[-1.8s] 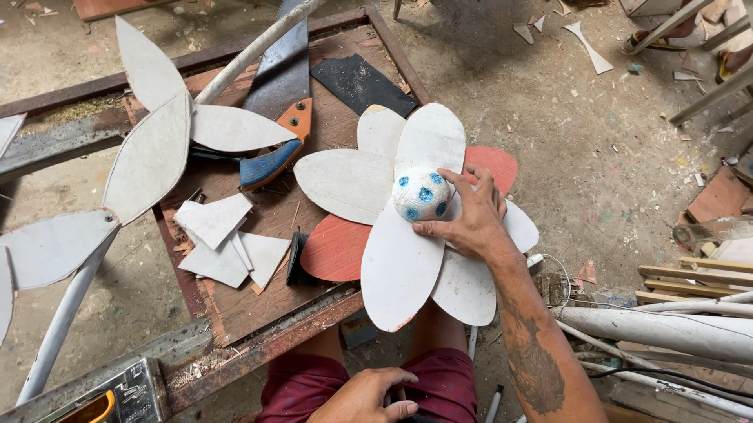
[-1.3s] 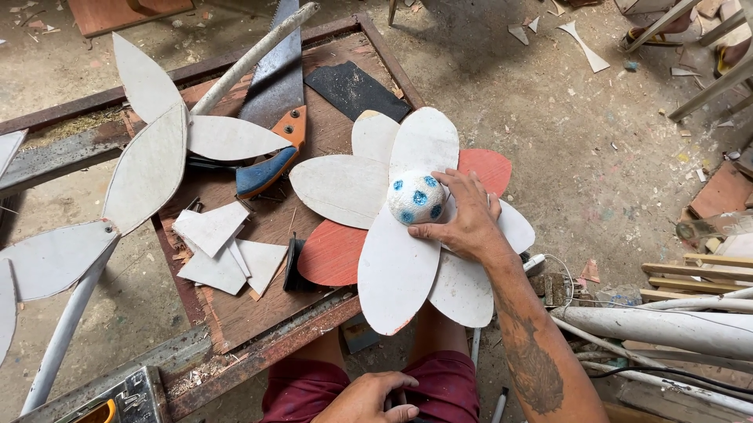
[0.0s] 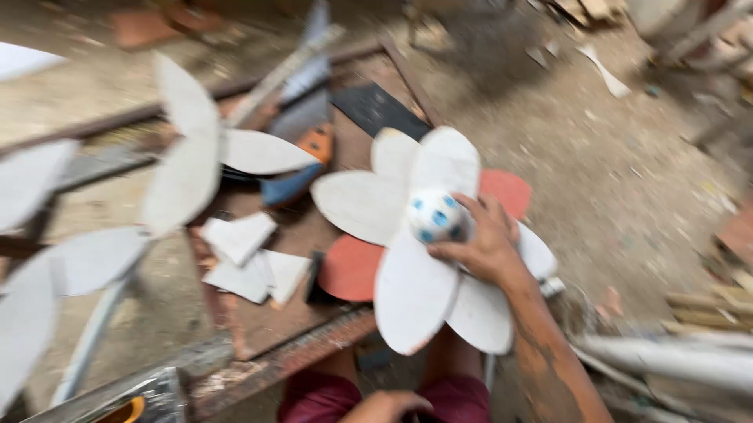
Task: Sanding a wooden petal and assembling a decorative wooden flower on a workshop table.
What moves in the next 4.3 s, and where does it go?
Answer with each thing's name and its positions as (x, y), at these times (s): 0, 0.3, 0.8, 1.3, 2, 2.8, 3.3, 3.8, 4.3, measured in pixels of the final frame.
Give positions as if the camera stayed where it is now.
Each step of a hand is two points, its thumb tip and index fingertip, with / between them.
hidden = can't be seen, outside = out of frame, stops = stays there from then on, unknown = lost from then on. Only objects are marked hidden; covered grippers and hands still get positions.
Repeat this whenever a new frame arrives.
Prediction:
white foam half-ball with blue dots: (434, 216) (437, 211) (438, 215) (439, 209) (440, 209) (440, 204) (441, 208) (442, 208) (433, 237)
right hand: (434, 251)/(454, 198) (433, 242)/(455, 192) (433, 244)/(454, 197) (442, 247)/(455, 192) (439, 245)/(454, 191) (444, 249)/(461, 190) (444, 256)/(463, 194) (447, 251)/(463, 193) (455, 173)/(496, 141)

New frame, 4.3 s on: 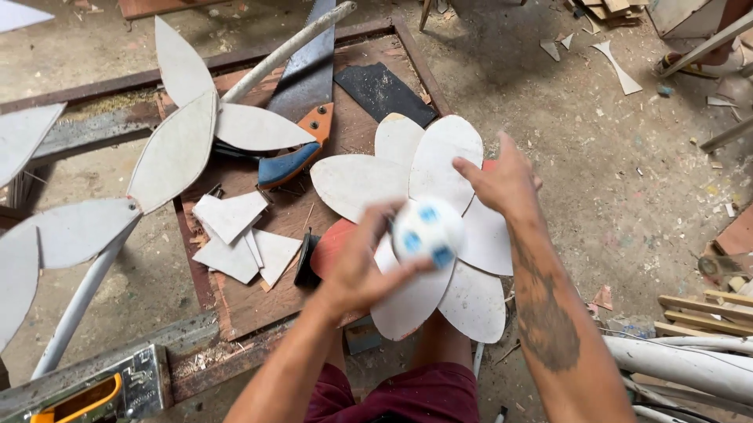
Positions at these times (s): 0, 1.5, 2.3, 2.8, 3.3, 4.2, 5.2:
white foam half-ball with blue dots: (427, 233) (451, 272) (452, 273) (453, 272) (453, 269) (458, 269) (453, 274)
white wooden petal with flat base: (445, 163) (463, 158) (455, 166) (452, 163) (458, 156) (452, 162) (488, 175)
left hand: (426, 261)/(402, 199) (456, 294)/(441, 234) stops
right hand: (455, 166)/(499, 135) (465, 154)/(480, 128) (479, 155)/(483, 158) (454, 184)/(474, 150) (526, 137)/(543, 95) (451, 211)/(466, 179) (493, 100)/(501, 99)

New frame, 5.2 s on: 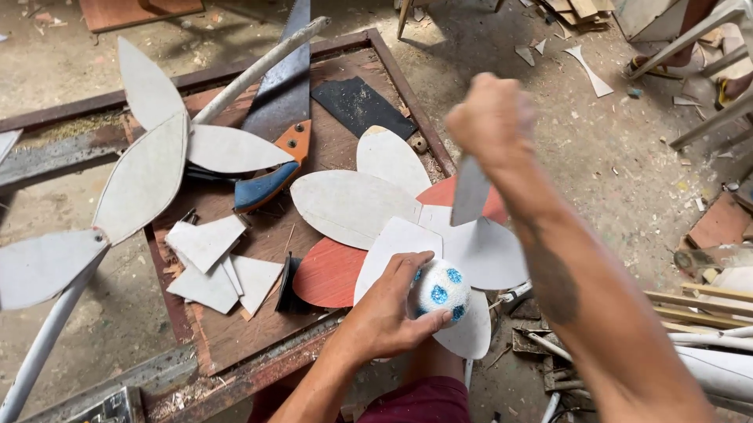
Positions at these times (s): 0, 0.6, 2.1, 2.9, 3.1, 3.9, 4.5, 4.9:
white wooden petal with flat base: (469, 188) (442, 172) (437, 176) (432, 181) (431, 182) (510, 162) (451, 183) (444, 171)
right hand: (471, 113)/(479, 112) (445, 168)/(475, 118) (463, 170)/(463, 167) (443, 177)/(477, 147) (440, 181)/(465, 144) (521, 136)/(532, 99) (463, 173)/(491, 131) (468, 151)/(471, 145)

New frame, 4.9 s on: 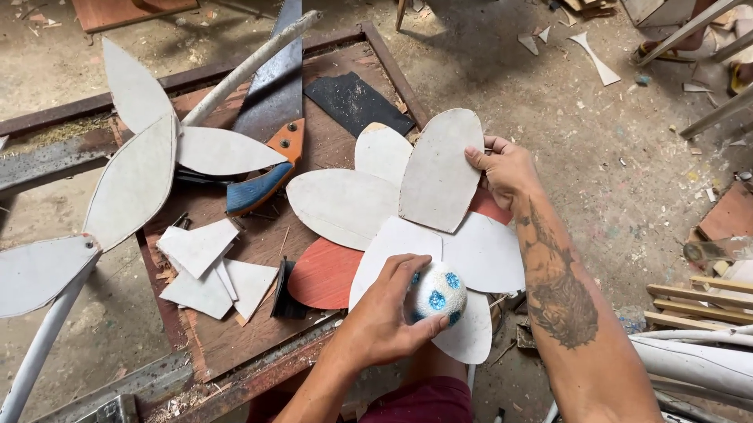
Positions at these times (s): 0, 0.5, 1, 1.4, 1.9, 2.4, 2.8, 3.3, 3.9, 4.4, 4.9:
white foam half-ball with blue dots: (438, 295) (437, 295) (436, 298) (437, 298) (436, 295) (437, 296) (437, 295) (437, 295) (439, 293) (434, 298) (301, 291)
white wooden petal with flat base: (441, 170) (487, 143) (443, 180) (450, 167) (438, 174) stops
left hand: (446, 323)/(427, 257) (444, 325)/(428, 258) (442, 323)/(427, 258) (444, 323)/(427, 258) (444, 322)/(429, 258) (443, 323)/(429, 257) (444, 323)/(429, 258) (444, 323)/(430, 257) (447, 320)/(431, 256) (440, 328)/(424, 263) (278, 310)/(282, 260)
right hand: (466, 150)/(469, 143) (509, 122)/(520, 100) (430, 122)/(470, 101) (467, 142)/(472, 127) (466, 157)/(474, 141) (466, 158)/(475, 147) (461, 156)/(467, 142) (442, 178)/(460, 152) (430, 225)/(430, 214) (432, 227)/(432, 228) (437, 228)/(425, 225)

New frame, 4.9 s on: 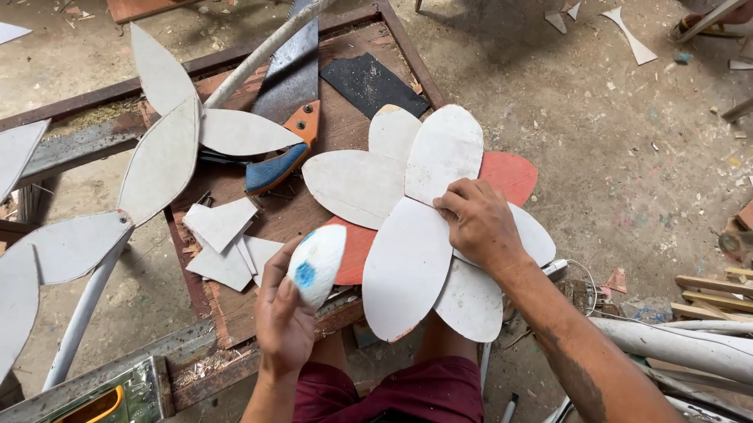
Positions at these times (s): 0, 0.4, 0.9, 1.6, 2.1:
white foam half-ball with blue dots: (315, 267) (368, 121) (369, 87) stops
left hand: (292, 280)/(297, 236) (381, 127)/(349, 99) (406, 128)/(387, 102) (421, 163)/(412, 148) (432, 165)/(416, 133)
right hand: (450, 209)/(439, 207) (435, 218)/(438, 213) stops

